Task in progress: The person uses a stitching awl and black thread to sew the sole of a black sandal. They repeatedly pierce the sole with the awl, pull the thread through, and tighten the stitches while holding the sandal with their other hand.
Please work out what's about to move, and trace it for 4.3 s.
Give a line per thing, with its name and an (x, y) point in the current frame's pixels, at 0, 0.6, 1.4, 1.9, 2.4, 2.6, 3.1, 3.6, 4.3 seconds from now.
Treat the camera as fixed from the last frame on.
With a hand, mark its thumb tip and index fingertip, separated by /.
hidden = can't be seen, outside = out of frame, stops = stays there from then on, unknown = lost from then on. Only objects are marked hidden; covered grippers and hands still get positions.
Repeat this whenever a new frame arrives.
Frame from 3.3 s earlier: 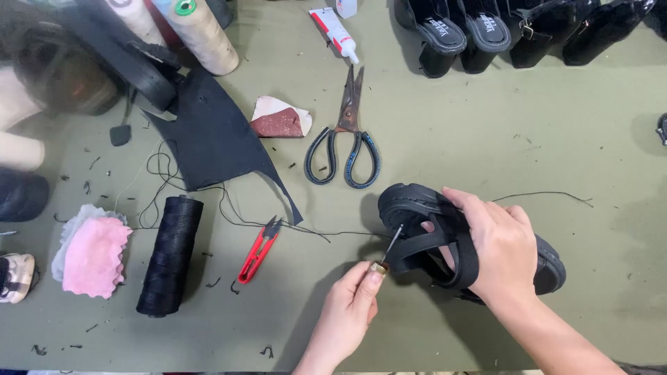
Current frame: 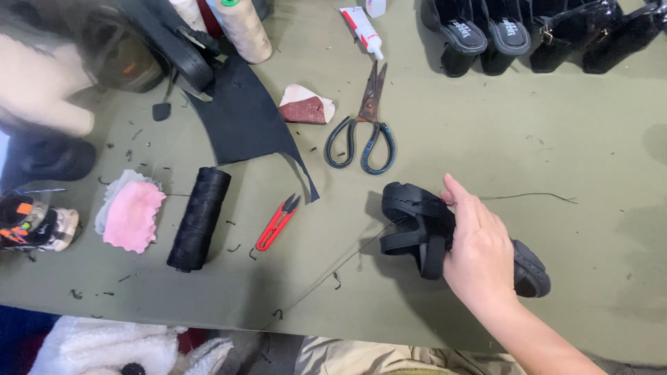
black sandal: (436, 237) (458, 230) (457, 223) (457, 228) (448, 232) (446, 231) (453, 226) (458, 224) (466, 228)
black thread strand: hidden (475, 190) (442, 173) (430, 176) (435, 170) (435, 173) (443, 184) (443, 186) (462, 188)
right hand: (462, 244)/(450, 181) (499, 175)/(494, 155) (446, 163)/(448, 168) (433, 194)/(421, 182) (436, 185)/(438, 186) (434, 188)/(438, 195) (444, 184)/(479, 203) (452, 173)/(457, 203) (522, 146)/(521, 177)

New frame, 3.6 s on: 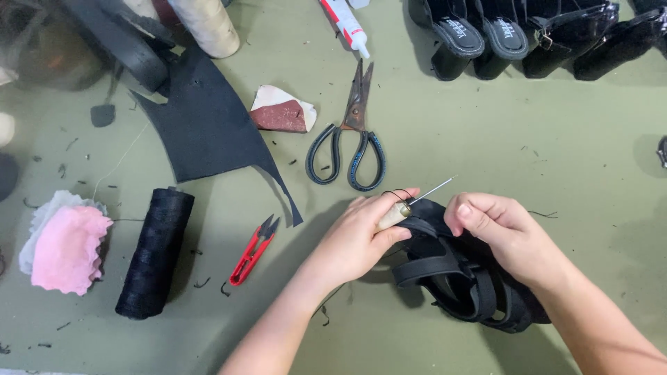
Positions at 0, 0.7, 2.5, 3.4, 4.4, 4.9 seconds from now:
black sandal: (467, 267) (476, 272) (473, 282) (497, 252) (489, 256) (474, 259)
wooden-handled stitching awl: (398, 213) (399, 218) (387, 224) (412, 233) (410, 240) (349, 256)
black thread strand: (448, 221) (469, 223) (503, 221) (503, 221) (456, 246) (417, 258)
left hand: (405, 231)/(416, 193) (407, 234)/(420, 200) (396, 239)/(408, 203) (429, 241)/(426, 230) (434, 255)/(431, 258) (371, 272)/(368, 279)
right hand: (459, 207)/(464, 240) (538, 177)/(536, 213) unknown

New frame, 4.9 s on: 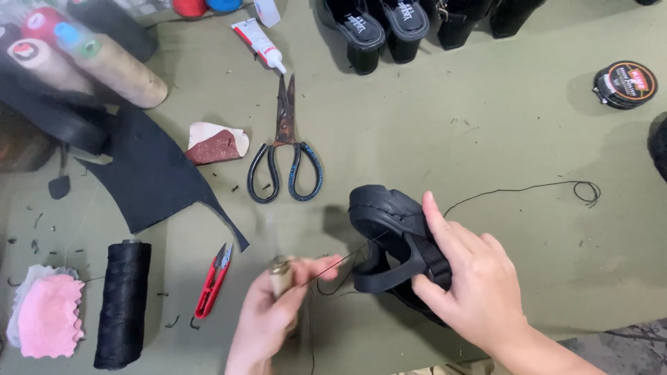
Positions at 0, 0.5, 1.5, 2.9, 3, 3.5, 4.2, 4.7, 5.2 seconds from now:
black sandal: (402, 248) (415, 245) (427, 245) (393, 291) (392, 292) (390, 290) (397, 283) (399, 283) (406, 285)
wooden-handled stitching awl: (280, 273) (244, 323) (271, 278) (311, 244) (309, 244) (308, 241) (309, 237) (311, 234) (314, 244)
black thread strand: (342, 260) (343, 285) (352, 264) (481, 215) (481, 215) (435, 255) (539, 310) (548, 301) (513, 264)
left hand: (307, 282)/(303, 290) (270, 338)/(275, 339) (280, 287)/(278, 294) (321, 263)/(326, 227) (319, 262)/(326, 227) (318, 261)/(325, 226) (320, 256)/(332, 223) (323, 253)/(334, 220) (328, 261)/(332, 224)
right hand: (427, 276)/(426, 198) (440, 259)/(442, 193) (445, 254)/(456, 193) (390, 263)/(378, 248) (391, 260)/(383, 252) (473, 262)/(475, 264) (575, 334)/(578, 339) (586, 314)/(606, 322) (497, 274)/(482, 226)

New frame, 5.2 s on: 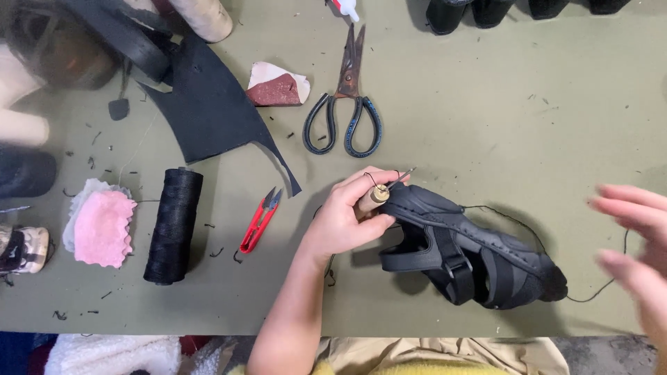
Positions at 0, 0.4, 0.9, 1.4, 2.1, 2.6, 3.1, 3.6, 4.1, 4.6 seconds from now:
black sandal: (469, 250) (452, 234) (448, 255) (446, 251) (475, 266) (502, 249) (478, 257) (458, 275) (474, 241) (519, 242)
wooden-handled stitching awl: (375, 197) (372, 204) (376, 194) (367, 178) (269, 305) (291, 250) (407, 200) (401, 206) (374, 209) (439, 243)
black thread strand: (521, 224) (521, 224) (521, 224) (352, 167) (391, 221) (392, 213) (546, 271) stops
left hand: (386, 216)/(400, 179) (397, 218)/(394, 177) (393, 209)/(396, 168) (392, 200)/(368, 150) (285, 313)/(306, 270) (301, 268)/(302, 232) (415, 207)/(423, 199) (406, 213)/(420, 205) (417, 224)/(416, 187) (470, 255)/(467, 200)
right hand: (578, 251)/(572, 199) (424, 250)/(431, 174) (432, 241)/(431, 190) (432, 246)/(470, 180) (459, 272)/(502, 198) (506, 278)/(508, 205) (482, 323)/(450, 279) (435, 333)/(403, 316) (542, 290)/(528, 282) (586, 254)/(578, 252)

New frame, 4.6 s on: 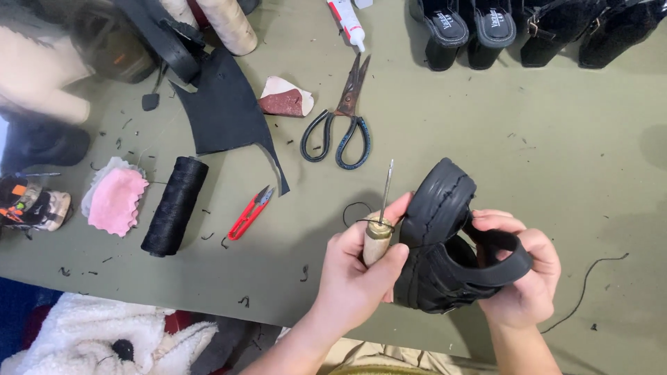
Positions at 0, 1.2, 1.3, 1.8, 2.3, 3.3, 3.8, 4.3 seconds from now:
black sandal: (450, 245) (370, 245) (367, 244) (367, 244) (360, 244) (361, 242) stops
wooden-handled stitching awl: (378, 234) (302, 208) (298, 208) (299, 210) (299, 187) (318, 175) stops
black thread strand: (582, 294) (582, 294) (582, 294) (582, 294) (582, 294) (409, 222) (427, 285) (438, 305)
left hand: (402, 248)/(407, 202) (323, 218)/(326, 192) (321, 217)/(324, 193) (319, 224)/(322, 198) (328, 208)/(341, 166) (333, 200)/(355, 164) stops
right hand: (512, 266)/(505, 264) (337, 320)/(329, 323) (332, 322)/(324, 323) (323, 314)/(316, 309) (410, 256)/(407, 222) (448, 231)/(432, 238) (445, 296)/(438, 311) (459, 324)/(450, 331)

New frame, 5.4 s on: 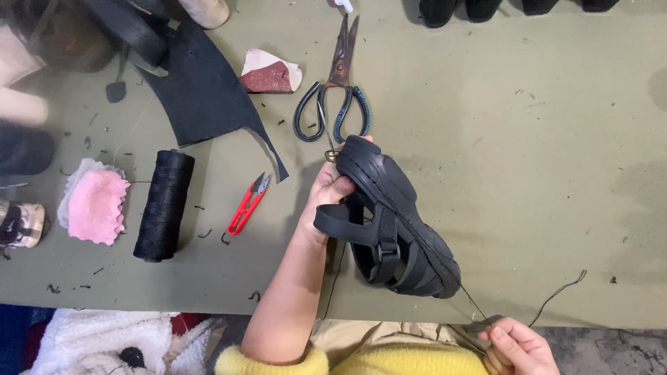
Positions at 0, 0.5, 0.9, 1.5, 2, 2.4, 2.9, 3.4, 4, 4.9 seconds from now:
black sandal: (392, 221) (393, 221) (399, 214) (416, 240) (413, 238) (424, 245) (434, 235) (431, 236) stops
wooden-handled stitching awl: (331, 156) (332, 155) (335, 154) (355, 172) (355, 169) (383, 191) (398, 198) (315, 185) (297, 252) (380, 251)
black thread strand: (474, 303) (468, 304) (496, 198) stops
left hand: (351, 182)/(365, 141) (353, 181)/(366, 142) (351, 168)/(355, 165) (376, 194)/(385, 165) (375, 190)/(387, 160) (410, 204)/(405, 195) (426, 211)/(407, 203) (319, 199)/(329, 158) (310, 272)/(298, 242) (388, 259)/(361, 263)

